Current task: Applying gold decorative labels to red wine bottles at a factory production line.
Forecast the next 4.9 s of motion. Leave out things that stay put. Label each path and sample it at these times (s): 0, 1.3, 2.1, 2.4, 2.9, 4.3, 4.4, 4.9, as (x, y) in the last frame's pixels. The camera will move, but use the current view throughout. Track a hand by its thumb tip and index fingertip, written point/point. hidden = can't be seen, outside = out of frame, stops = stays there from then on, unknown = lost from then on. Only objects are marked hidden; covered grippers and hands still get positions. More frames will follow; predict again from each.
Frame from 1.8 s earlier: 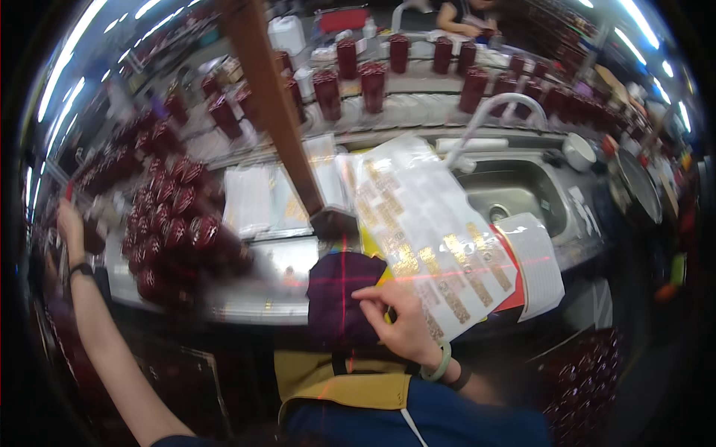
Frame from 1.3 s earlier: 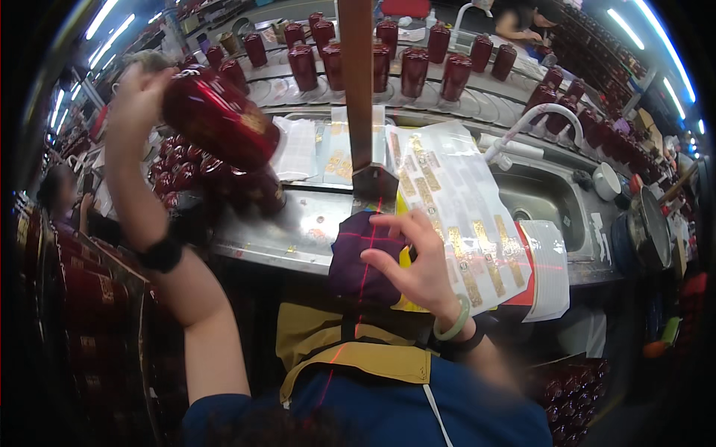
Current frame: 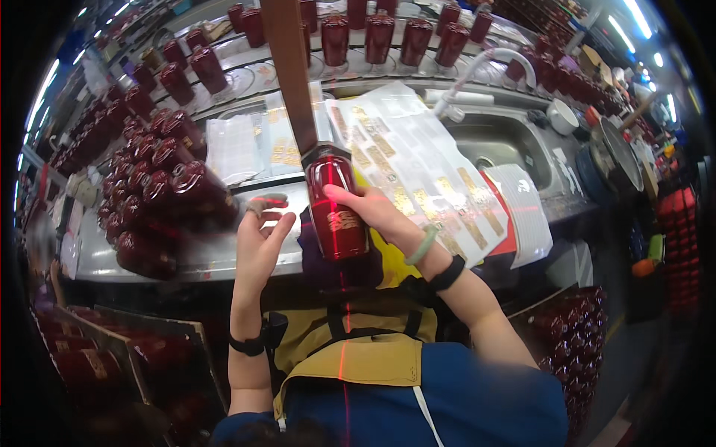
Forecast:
red bottle with gold labels: (337, 208) (323, 214) (328, 213) (324, 216) (332, 211) (322, 210) (340, 207) (339, 208)
thin gold strip label: hidden (514, 218) (517, 185) (453, 198) (387, 230) (340, 262) (361, 256) (360, 252)
small dark scraper: hidden hidden hidden hidden (428, 238) (378, 259) (398, 256) (399, 250)
left hand: (292, 220)/(284, 202) (332, 262)/(306, 220) (335, 261)/(314, 219) (334, 265)/(307, 223) (337, 259)/(307, 218) (326, 259)/(303, 228) (342, 258)/(316, 221) (346, 255)/(319, 224)
right hand: (328, 188)/(328, 202) (511, 188)/(534, 182) (518, 167)/(514, 168) (457, 192)/(454, 192) (395, 236)/(396, 233) (349, 258)/(354, 261) (369, 253)/(373, 259) (373, 247)/(379, 256)

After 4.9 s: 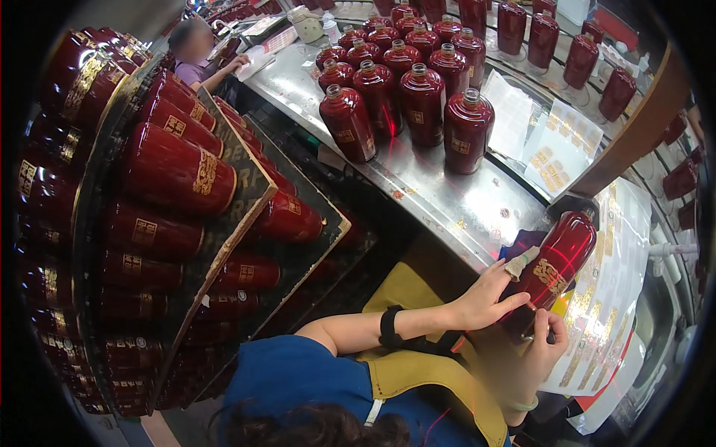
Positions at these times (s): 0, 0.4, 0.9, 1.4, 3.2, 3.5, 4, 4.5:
thin gold strip label: (533, 306) (515, 298) (520, 301) (519, 300) (527, 307) stops
small dark scraper: (552, 334) (538, 330) (540, 332) (540, 333) (553, 340) (553, 338) (556, 341) (562, 346)
left hand: (525, 300)/(530, 254) (511, 280)/(521, 243) (514, 291)/(521, 245) unknown
right hand: (541, 312)/(536, 322) (526, 306)/(525, 312) (528, 308)/(525, 314) (527, 308)/(525, 313) (538, 322)/(537, 323) (538, 321)/(537, 322) (541, 322)/(541, 325) (546, 325)/(548, 328)

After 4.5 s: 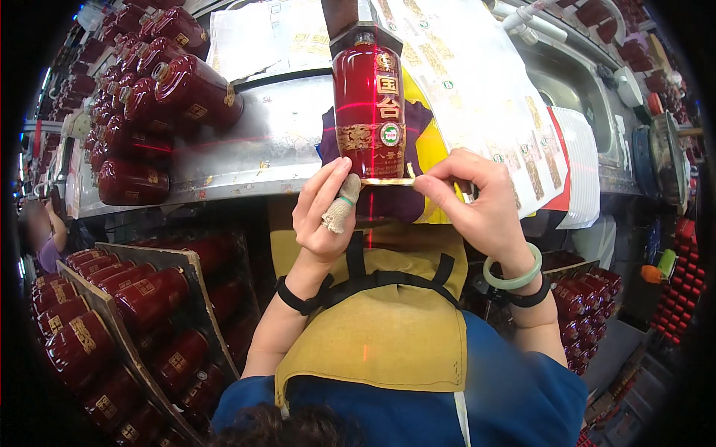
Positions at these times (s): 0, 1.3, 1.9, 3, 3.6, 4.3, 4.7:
small dark scraper: (464, 190) (466, 186) (462, 185) (450, 184) (447, 185) stops
left hand: (346, 180)/(348, 175) (373, 180)/(373, 171) (355, 181)/(358, 167) (354, 176)/(351, 164) (357, 175)/(356, 165) (357, 176)/(352, 162) (366, 178)/(357, 159)
right hand: (420, 185)/(429, 184) (428, 181)/(436, 183) (425, 180)/(433, 183) (411, 181)/(420, 182) (407, 181)/(417, 182) (400, 181)/(409, 181) (400, 179)/(410, 181)

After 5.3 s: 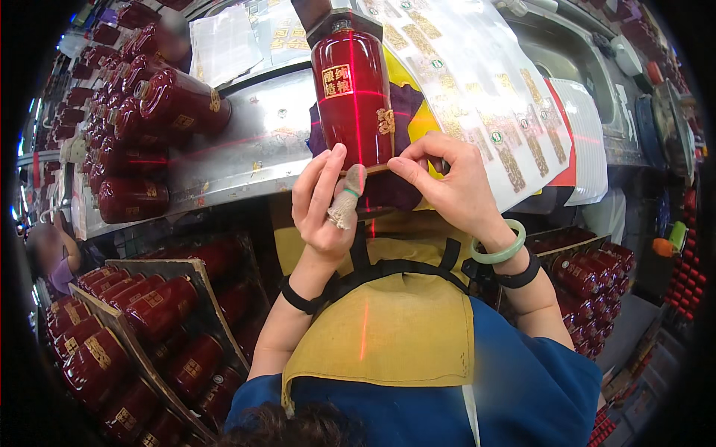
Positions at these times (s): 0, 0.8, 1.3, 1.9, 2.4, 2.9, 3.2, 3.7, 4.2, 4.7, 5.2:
thin gold strip label: (377, 169) (364, 173) (365, 173) (371, 170) (361, 172) (367, 172) (382, 168) (370, 170) stops
small dark scraper: (440, 165) (429, 175) (431, 171) (428, 169) (417, 163) (420, 162) (431, 165) (400, 182) (395, 188) (395, 192) (408, 181)
left hand: (355, 170)/(345, 154) (344, 172)/(333, 154) (346, 170)/(339, 157) (357, 170)/(354, 157) (346, 170)/(340, 156) (349, 170)/(343, 157) (366, 171)/(351, 155) (359, 168)/(358, 131) (365, 161)/(364, 117) (350, 164)/(356, 127) (350, 167)/(334, 130)
right hand: (396, 165)/(407, 165) (383, 175)/(394, 172) (386, 172)/(400, 171) (385, 170)/(400, 167) (369, 165)/(388, 157) (373, 164)/(387, 156) (423, 146)/(419, 136) (394, 164)/(398, 152) (392, 165)/(398, 159) (392, 166)/(396, 158) (410, 156)/(414, 151)

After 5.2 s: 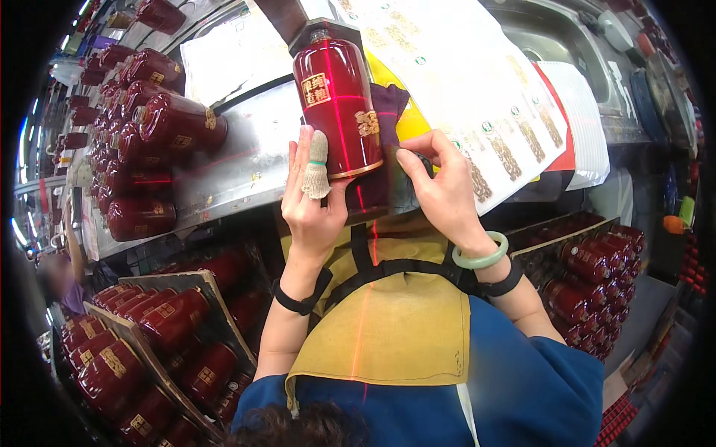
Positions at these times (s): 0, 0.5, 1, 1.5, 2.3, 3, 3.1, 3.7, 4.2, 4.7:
red bottle with gold labels: (339, 106) (338, 105) (340, 114) (508, 225) (564, 279) hidden hidden hidden hidden hidden
red bottle with gold labels: hidden hidden hidden hidden hidden hidden hidden hidden (34, 172) (323, 136)
small dark scraper: (402, 179) (387, 188) hidden hidden hidden (597, 191) (583, 151) hidden hidden (435, 125)
left hand: (343, 170)/(323, 136) (334, 178)/(308, 140) (338, 81)/(338, 82) (481, 258)/(500, 196) (465, 188)/(490, 151) (164, 54)/(148, 36) (94, 75)/(88, 78) (99, 182)/(95, 177) unknown
right hand: (400, 154)/(405, 148) (384, 161)/(391, 156) (423, 145)/(417, 141) (531, 230)/(554, 216) (574, 285)/(575, 289) (593, 171)/(596, 169) (574, 130)/(574, 128) (524, 118)/(524, 117) (447, 108)/(448, 104) (429, 124)/(337, 72)

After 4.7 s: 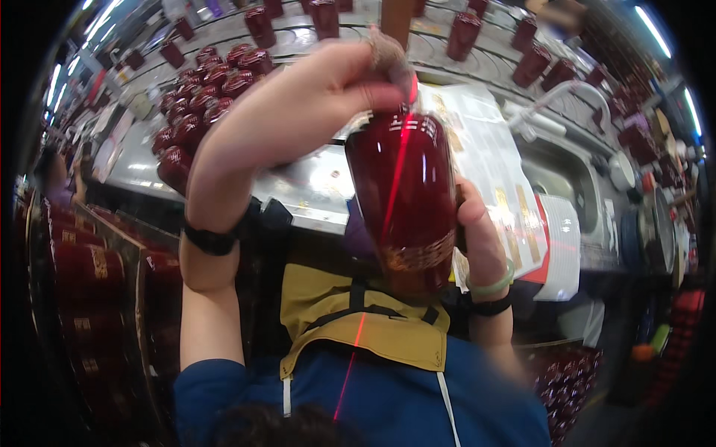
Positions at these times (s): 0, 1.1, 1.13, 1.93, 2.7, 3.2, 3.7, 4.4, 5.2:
red bottle with gold labels: (405, 196) (388, 183) (388, 183) (381, 181) (382, 183) (382, 182) (383, 183) (377, 182) (386, 182)
small dark scraper: (460, 212) hidden hidden (523, 328) (522, 327) hidden hidden hidden hidden
white translucent cover sheet: (564, 246) (564, 246) (564, 246) (560, 248) (561, 250) (562, 246) (619, 280) hidden hidden
left hand: (389, 96)/(407, 86) (379, 230)/(371, 177) (377, 229)/(369, 177) (372, 227)/(361, 177) (370, 228)/(359, 179) (370, 227)/(359, 178) (371, 227)/(362, 176) (366, 225)/(355, 176) (377, 230)/(363, 175)
right hand: (462, 207)/(414, 163) (506, 227)/(516, 220) (523, 237)/(531, 233) (533, 301)/(543, 302) (533, 300)/(543, 302) (549, 291)/(550, 295) (649, 313)/(643, 319) (582, 223)/(584, 229) (588, 219)/(590, 221)

